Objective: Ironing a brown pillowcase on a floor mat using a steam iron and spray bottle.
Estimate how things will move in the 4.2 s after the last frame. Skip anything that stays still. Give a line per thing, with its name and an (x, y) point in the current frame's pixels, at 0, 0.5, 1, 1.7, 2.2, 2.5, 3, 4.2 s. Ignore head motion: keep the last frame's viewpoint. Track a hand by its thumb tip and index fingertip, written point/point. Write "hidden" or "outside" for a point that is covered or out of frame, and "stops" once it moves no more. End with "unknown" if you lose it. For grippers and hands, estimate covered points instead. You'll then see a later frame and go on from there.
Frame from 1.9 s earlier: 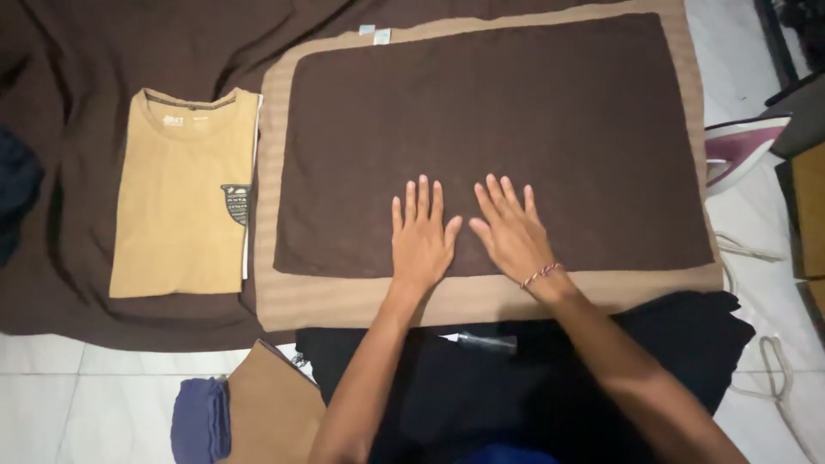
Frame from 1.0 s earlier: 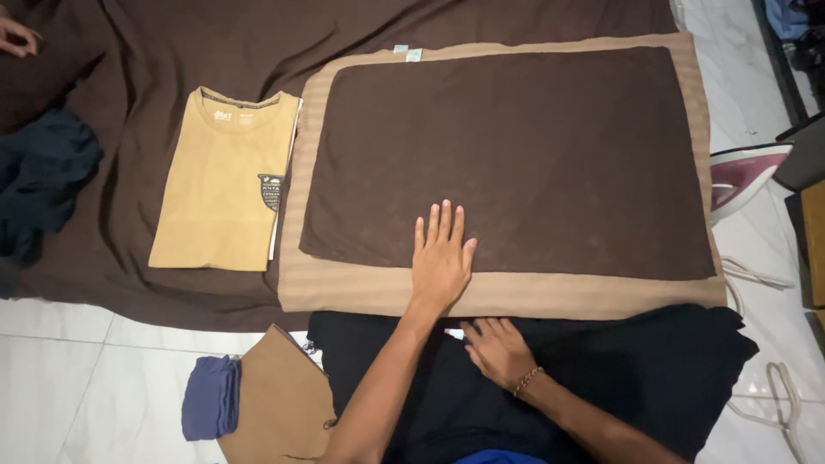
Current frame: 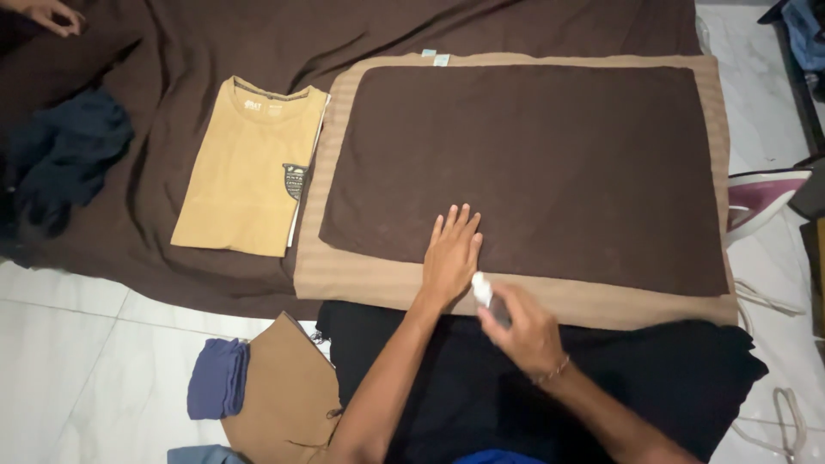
small clear spray bottle: (491, 303) (465, 204) (435, 192) (421, 218) (499, 145) (539, 175) (602, 186) (687, 235)
left hand: (478, 235)/(475, 214) (449, 188)/(459, 182) (422, 208)/(434, 207) (359, 236)/(362, 223) (411, 216)/(407, 207) (456, 209)/(446, 190) (501, 197)/(490, 170) (603, 211)/(598, 178)
right hand: (480, 311)/(491, 285) (466, 189)/(475, 171) (441, 196)/(440, 157) (421, 217)/(410, 187) (494, 145)/(497, 112) (535, 176)/(543, 141) (588, 187)/(603, 153) (677, 233)/(706, 205)

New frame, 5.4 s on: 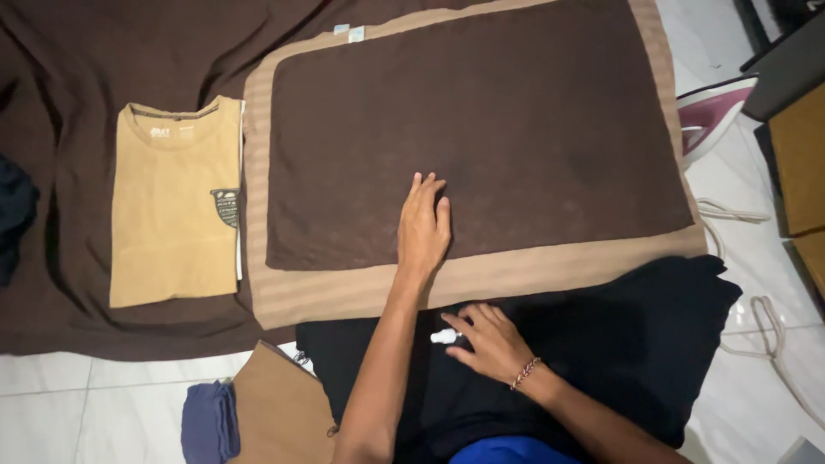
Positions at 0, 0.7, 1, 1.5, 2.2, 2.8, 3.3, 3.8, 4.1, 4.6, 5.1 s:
pink and white steam iron: (708, 117) (708, 117) (708, 117) (698, 152) (725, 92) (518, 131) (484, 110) (481, 53) (495, 41) (519, 120) (539, 57)
left hand: (442, 199)/(440, 183) (571, 206)/(575, 176) (636, 202)/(641, 170) (653, 201)/(653, 169) (526, 163)/(522, 140) (466, 207)/(415, 182) (475, 211)/(409, 189) (474, 210)/(407, 188) (473, 208)/(407, 188) (424, 97)/(388, 77) (448, 105)/(409, 83)
right hand: (452, 348)/(447, 319) (624, 197)/(645, 165) (691, 182)/(775, 162) (686, 167)/(726, 166) (726, 75)/(745, 79) (469, 126)/(489, 103) (440, 125)/(452, 99) (434, 60)/(449, 32) (445, 32)/(467, 8) (469, 124)/(479, 100) (487, 45)/(512, 21)

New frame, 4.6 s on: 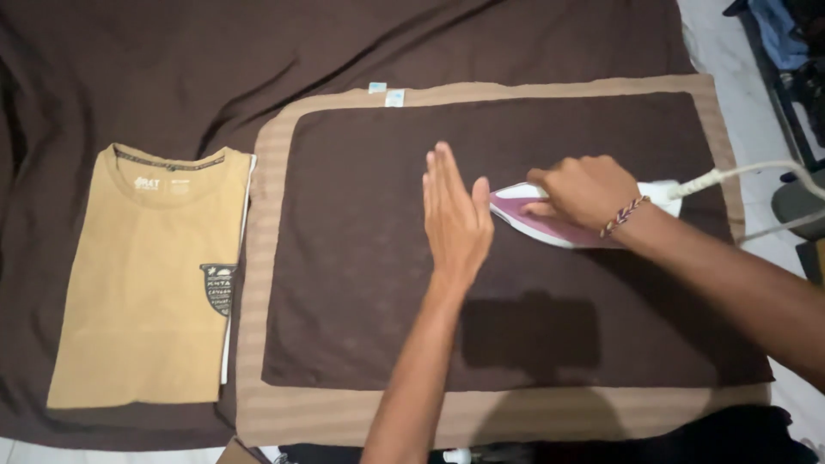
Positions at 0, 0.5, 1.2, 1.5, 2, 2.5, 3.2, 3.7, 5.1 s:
pink and white steam iron: (580, 213) (601, 133) (603, 202) (644, 186) (667, 174) (644, 129) (683, 165) (706, 161) (623, 223)
left hand: (482, 179)/(438, 146) (497, 180)/(452, 146) (474, 157)/(456, 141) (504, 159)/(473, 134) (500, 166)/(470, 136) (500, 163)/(470, 132) (500, 163)/(471, 132) (497, 162)/(466, 133) (398, 204)/(373, 181)
right hand: (524, 211)/(535, 181) (547, 116)/(577, 93) (551, 189)/(574, 172) (597, 158)/(627, 147) (622, 147)/(655, 142) (603, 95)/(643, 85) (644, 132)/(682, 131) (678, 122)/(717, 131) (571, 207)/(594, 178)

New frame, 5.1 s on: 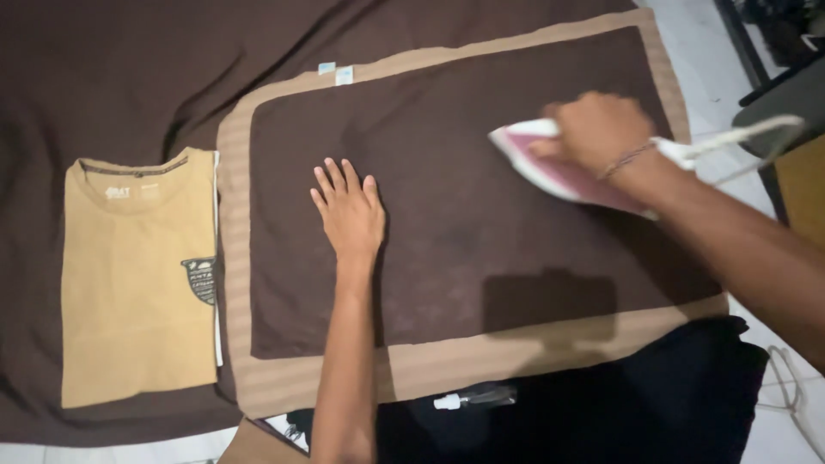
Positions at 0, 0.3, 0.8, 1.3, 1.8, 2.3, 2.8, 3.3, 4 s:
pink and white steam iron: (580, 164) (495, 166) (512, 234) (508, 215) (512, 275) (501, 261) (528, 313) (567, 232) (668, 211)
left hand: (369, 178)/(343, 159) (365, 185)/(336, 164) (359, 187)/(333, 165) (352, 235)/(320, 212) (342, 241)/(314, 217) (342, 239)/(315, 215) (337, 240)/(311, 217) (481, 232)/(450, 200) (481, 229)/(449, 199)
right hand: (531, 156)/(551, 125) (447, 168)/(460, 147) (464, 259)/(463, 232) (456, 229)/(468, 200) (463, 310)/(462, 280) (452, 297)/(451, 267) (476, 349)/(474, 315) (521, 200)/(550, 189) (631, 174)/(669, 168)

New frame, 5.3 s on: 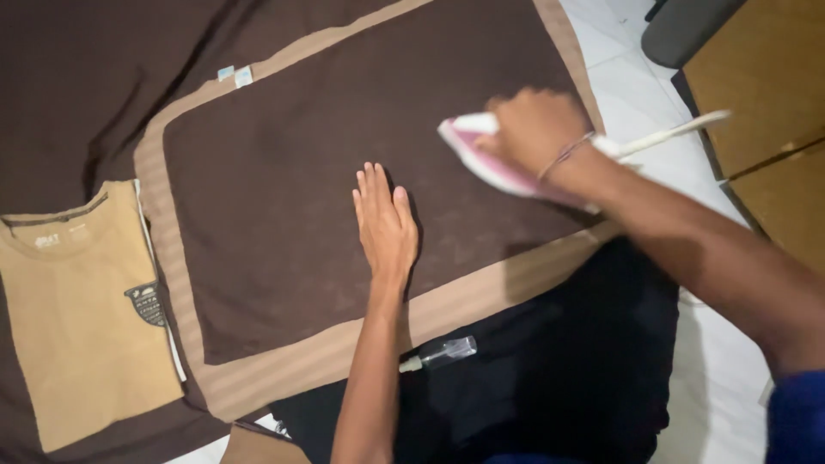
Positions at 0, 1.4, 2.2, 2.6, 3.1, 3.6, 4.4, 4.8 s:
pink and white steam iron: (522, 160) (551, 222) (474, 236) (459, 230) (456, 258) (450, 243) (513, 225) (577, 197)
left hand: (397, 188)/(376, 165) (382, 211)/(368, 185) (325, 200)/(345, 183) (329, 200)/(348, 185) (336, 200)/(351, 187) (325, 199)/(347, 185) (373, 215)/(365, 199) (415, 226)/(383, 199)
right hand: (478, 146)/(495, 120) (512, 274)/(503, 245) (434, 287)/(440, 258) (415, 274)/(419, 240) (427, 318)/(420, 291) (409, 293)/(412, 269) (469, 267)/(472, 233) (541, 228)/(540, 195)

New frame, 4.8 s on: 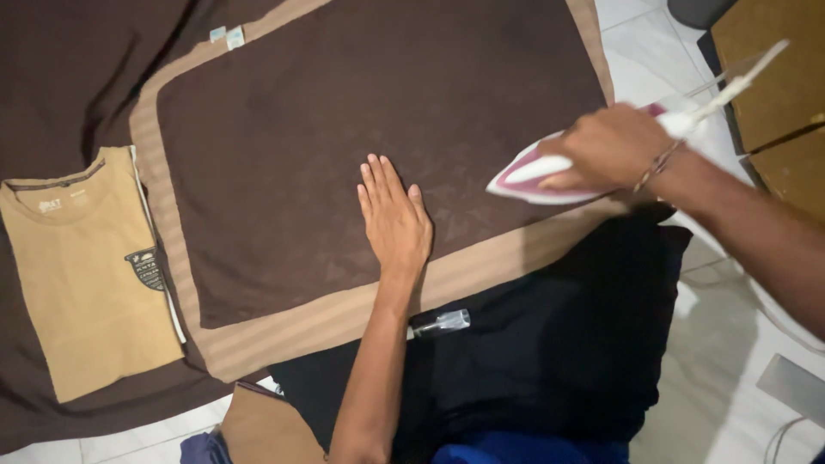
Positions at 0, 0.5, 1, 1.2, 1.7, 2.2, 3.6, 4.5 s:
pink and white steam iron: (583, 159) (619, 131) (633, 138) (639, 111) (514, 129) (364, 184) (283, 258) (269, 268)
left hand: (414, 188)/(382, 159) (418, 189)/(387, 162) (421, 194)/(386, 165) (426, 201)/(385, 172) (412, 241)/(369, 211) (244, 275)/(209, 269) (193, 321)/(200, 320) (173, 335)/(181, 333)
right hand: (544, 190)/(545, 157) (581, 155)/(585, 124) (591, 137)/(609, 107) (596, 99)/(626, 81) (458, 140)/(474, 103) (317, 203)/(326, 167) (249, 287)/(253, 260) (238, 305)/(238, 282)

